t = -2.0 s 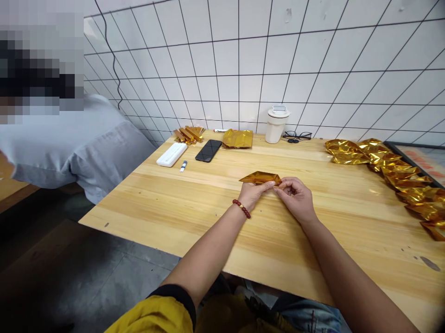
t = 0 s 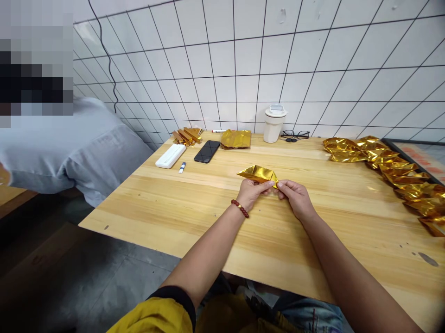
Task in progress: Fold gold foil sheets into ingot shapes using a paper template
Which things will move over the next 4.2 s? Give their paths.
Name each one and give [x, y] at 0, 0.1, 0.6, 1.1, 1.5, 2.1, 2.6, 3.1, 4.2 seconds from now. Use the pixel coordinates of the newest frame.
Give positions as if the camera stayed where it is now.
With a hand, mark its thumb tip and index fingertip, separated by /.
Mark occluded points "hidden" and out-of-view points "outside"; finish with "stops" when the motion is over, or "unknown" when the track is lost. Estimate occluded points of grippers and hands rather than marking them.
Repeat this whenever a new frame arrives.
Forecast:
folded gold foil sheet: [259, 174] [258, 174] [257, 174] [257, 175] [257, 176] [256, 176] [256, 176] [263, 175] [272, 171]
left hand: [276, 182]/[271, 181] [276, 183]/[271, 181] [276, 183]/[272, 182] [276, 183]/[271, 182] [276, 185]/[270, 183] [277, 185]/[270, 183] [278, 186]/[271, 183] [262, 171]/[263, 176] [256, 168]/[261, 173]
right hand: [277, 183]/[276, 190] [277, 184]/[276, 191] [276, 186]/[274, 191] [275, 185]/[274, 191] [277, 184]/[274, 192] [274, 187]/[272, 192] [272, 190]/[270, 191] [278, 183]/[279, 189] [289, 176]/[289, 181]

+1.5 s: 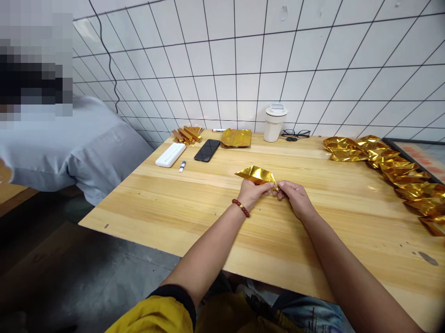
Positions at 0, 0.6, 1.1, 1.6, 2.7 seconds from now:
folded gold foil sheet: [257, 175] [256, 175] [257, 175] [263, 174] [273, 170]
left hand: [277, 184]/[271, 182] [277, 184]/[271, 182] [278, 185]/[271, 183] [263, 170]/[264, 175] [257, 167]/[261, 172]
right hand: [278, 183]/[274, 191] [275, 186]/[273, 191] [272, 189]/[271, 190] [278, 182]/[279, 188] [290, 175]/[289, 181]

